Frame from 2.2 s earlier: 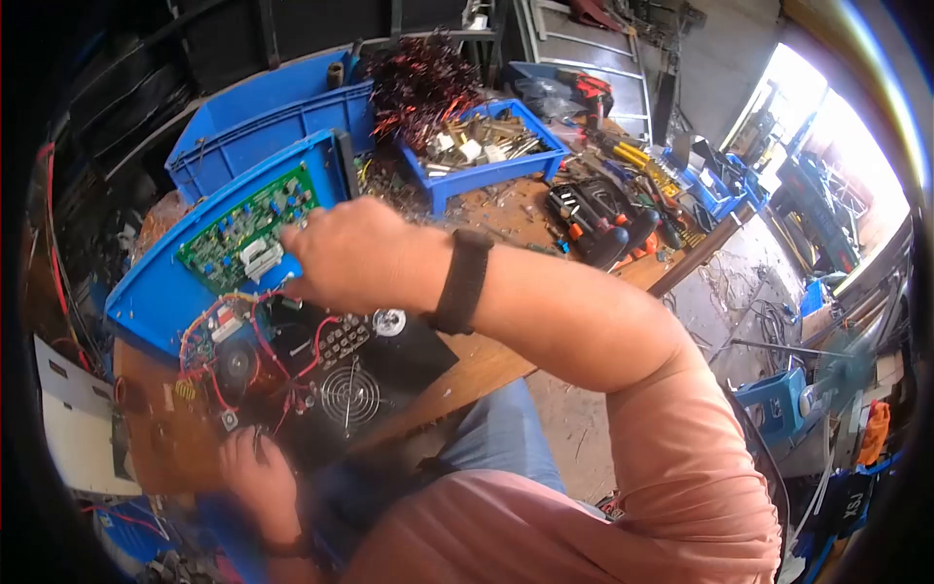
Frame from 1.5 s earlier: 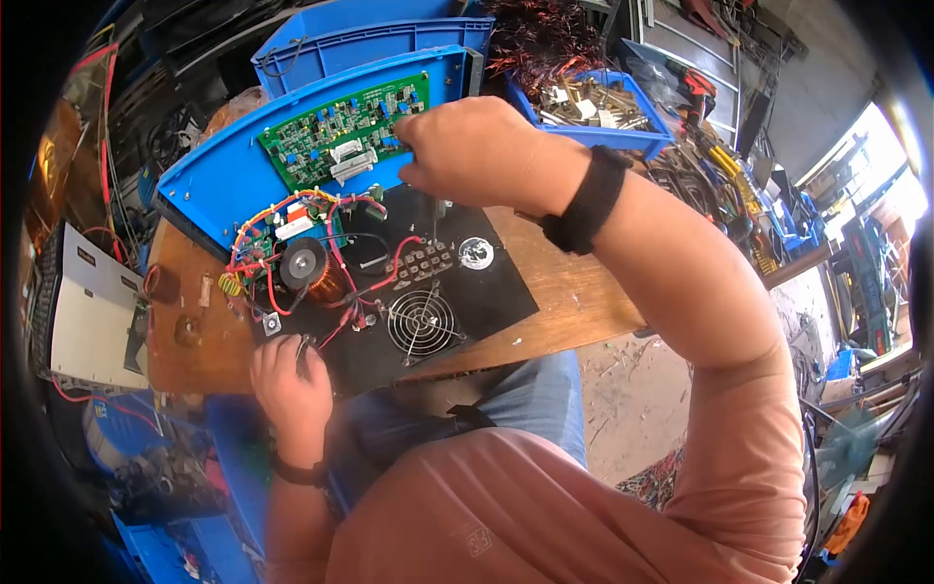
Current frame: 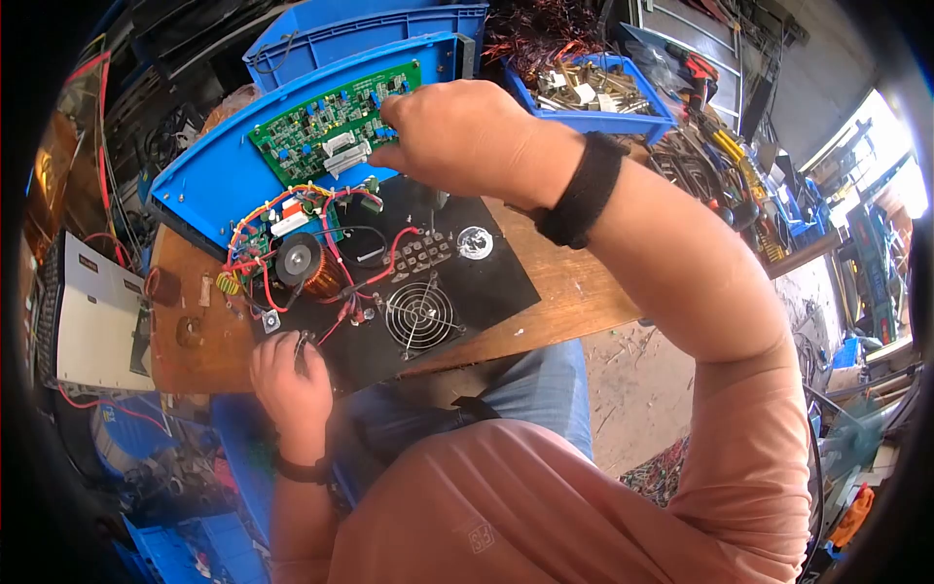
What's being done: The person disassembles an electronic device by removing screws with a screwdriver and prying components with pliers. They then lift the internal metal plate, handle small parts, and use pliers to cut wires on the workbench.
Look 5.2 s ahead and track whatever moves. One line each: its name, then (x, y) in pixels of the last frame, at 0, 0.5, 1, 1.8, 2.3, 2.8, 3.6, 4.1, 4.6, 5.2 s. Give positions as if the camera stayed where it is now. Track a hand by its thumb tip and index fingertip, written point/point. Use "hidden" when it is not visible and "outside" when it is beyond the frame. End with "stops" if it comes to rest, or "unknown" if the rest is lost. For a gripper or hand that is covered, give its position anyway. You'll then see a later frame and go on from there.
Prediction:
green-handled screwdriver: (436, 194) (430, 191) (431, 191) (424, 197) (439, 187) (429, 173) (430, 182) (437, 184) (433, 189) (418, 188)
right hand: (411, 159)/(413, 134) (385, 168)/(405, 129) (417, 167)/(428, 132) (388, 168)/(384, 122) (418, 163)/(434, 125) (405, 161)/(404, 124) (418, 162)/(424, 123) (411, 162)/(428, 122) (423, 155)/(418, 123) (399, 175)/(402, 128)

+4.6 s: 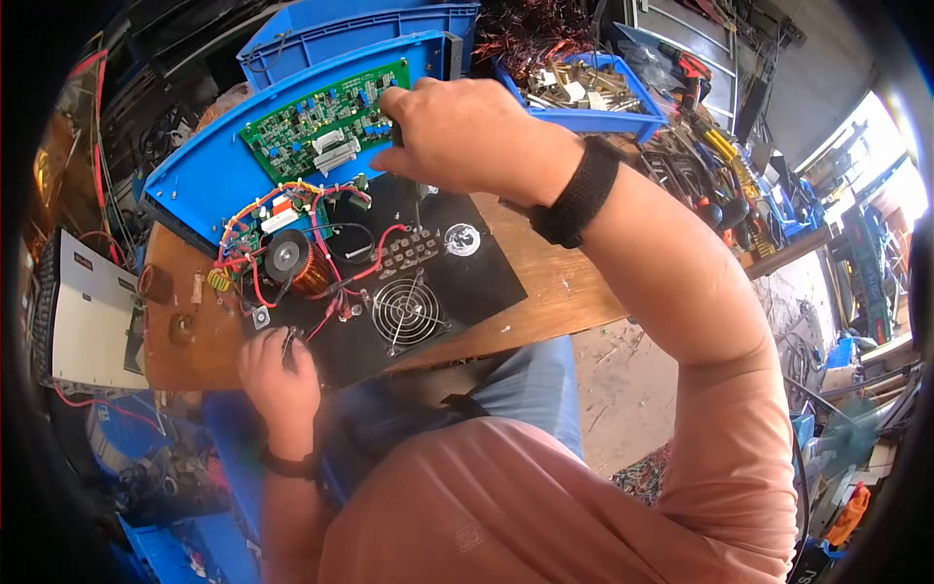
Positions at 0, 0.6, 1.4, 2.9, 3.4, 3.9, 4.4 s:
green-handled screwdriver: (419, 185) (405, 184) hidden (527, 215) (512, 243) stops
right hand: (407, 152)/(403, 120) (384, 172)/(388, 126) (399, 175)/(405, 149) (541, 234)/(554, 212) (574, 204)/(577, 200) (606, 202)/(612, 200) (598, 161)/(601, 157)

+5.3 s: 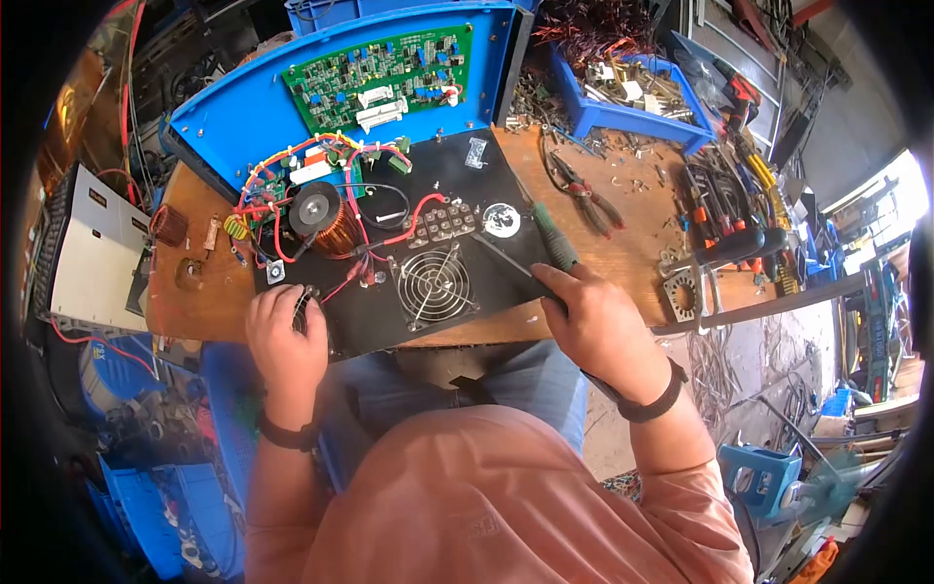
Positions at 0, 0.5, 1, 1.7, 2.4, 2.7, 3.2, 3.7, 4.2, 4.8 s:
teal-handled flat screwdriver: (528, 272) (505, 278) (507, 281) (514, 275) (509, 269) (477, 261) (624, 224) (624, 182) (628, 221) (628, 221)
small black four-terminal power module: (464, 218) (464, 218) (464, 218) (464, 218) (464, 218) (464, 218) (464, 218) (464, 218) (453, 203) (454, 201)
right hand: (554, 303)/(545, 270) (524, 317)/(525, 284) (528, 310)/(523, 277) (535, 294)/(524, 265) (528, 283)/(509, 253) (499, 280)/(481, 249) (638, 243)/(636, 214) (611, 204)/(623, 187) (455, 211)/(472, 201) (467, 201)/(474, 200)

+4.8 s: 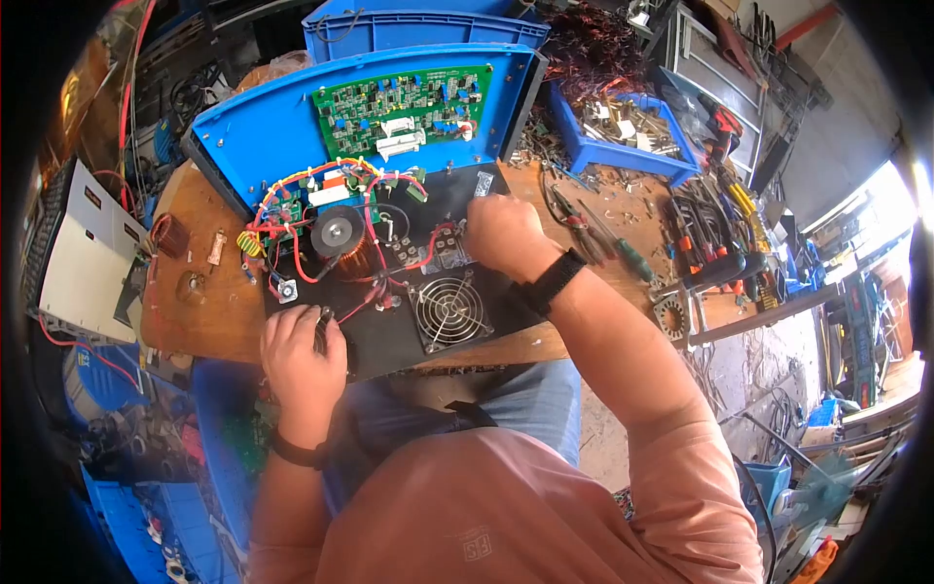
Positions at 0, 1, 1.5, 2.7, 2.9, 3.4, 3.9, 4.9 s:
small black four-terminal power module: (464, 231) (470, 190) (346, 231) (200, 309) (195, 299) (211, 317) (205, 329) (223, 321)
right hand: (479, 232)/(483, 231) (452, 199)/(462, 180) (376, 253)/(373, 217) (471, 327)/(461, 290) (506, 334)/(502, 304) (437, 383)/(423, 359) (416, 359)/(419, 345) (417, 358)/(417, 346)

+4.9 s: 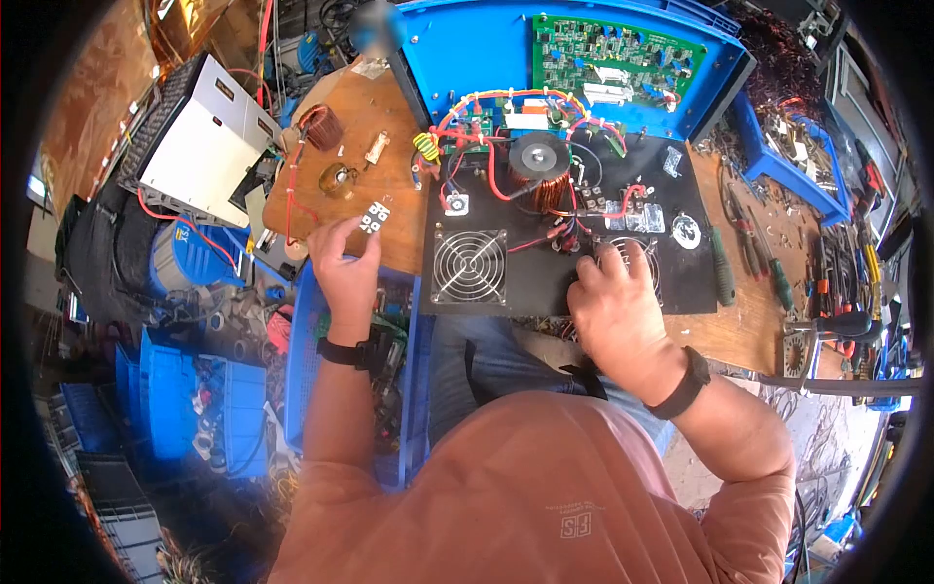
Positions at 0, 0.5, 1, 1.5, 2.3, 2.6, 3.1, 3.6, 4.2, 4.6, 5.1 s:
small black four-terminal power module: (375, 218) (381, 217) (463, 249) (612, 324) (647, 309) (486, 239) (352, 199) stops
small black four-terminal power module: (635, 201) (635, 201) (635, 201) (635, 201) (635, 201) (635, 201) (635, 201) (635, 201) (630, 196) (643, 190) (789, 127)
left hand: (371, 237)/(359, 221) (375, 234)/(365, 218) (447, 277)/(445, 264) (574, 339)/(616, 353) (623, 340)/(647, 332) (471, 269)/(460, 235) (355, 207)/(339, 200) (348, 261)/(342, 254) (345, 300)/(339, 294) (353, 303)/(345, 294) (356, 304)/(348, 293)
right hand: (584, 310)/(586, 298) (660, 294)/(661, 279) (666, 326)/(672, 306) (658, 353)/(678, 329) (651, 328)/(672, 316) (684, 323)/(694, 310) (695, 338)/(697, 325) (714, 251)/(705, 235) (655, 202)/(621, 195) (657, 200)/(646, 184) (801, 136)/(787, 135)

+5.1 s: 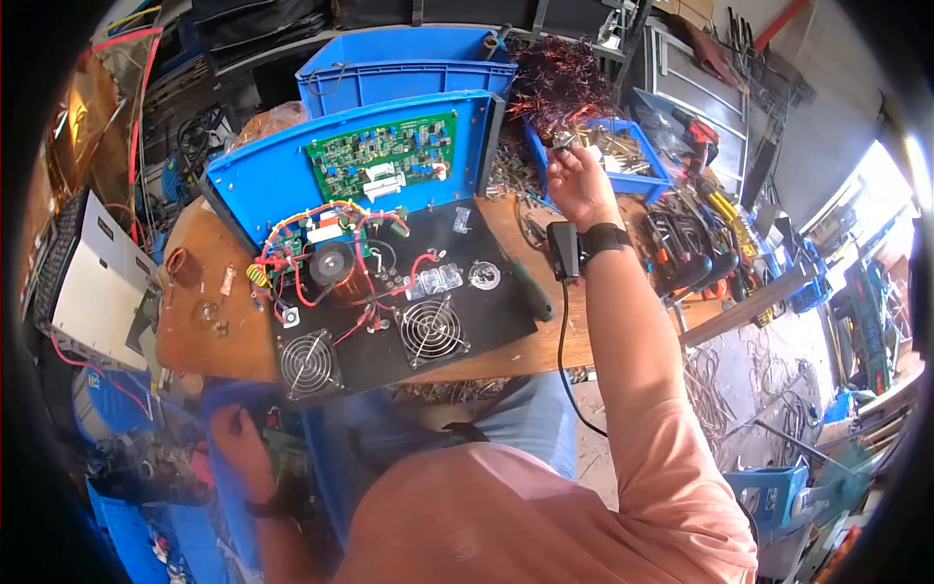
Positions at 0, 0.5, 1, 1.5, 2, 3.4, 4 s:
small black four-terminal power module: (562, 140) (553, 153) (381, 284) (298, 369) (233, 335) stops
left hand: (243, 416)/(234, 408) (244, 412)/(238, 405) (292, 370)/(274, 334) (303, 384)/(286, 355) (245, 339)/(224, 324) (248, 424)/(241, 419) (280, 388)/(260, 361)
right hand: (574, 143)/(559, 149) (551, 152)/(545, 155) (392, 289)/(383, 257) (334, 380)/(308, 343) (470, 334)/(462, 310) (405, 272)/(414, 266) (411, 297)/(404, 275)

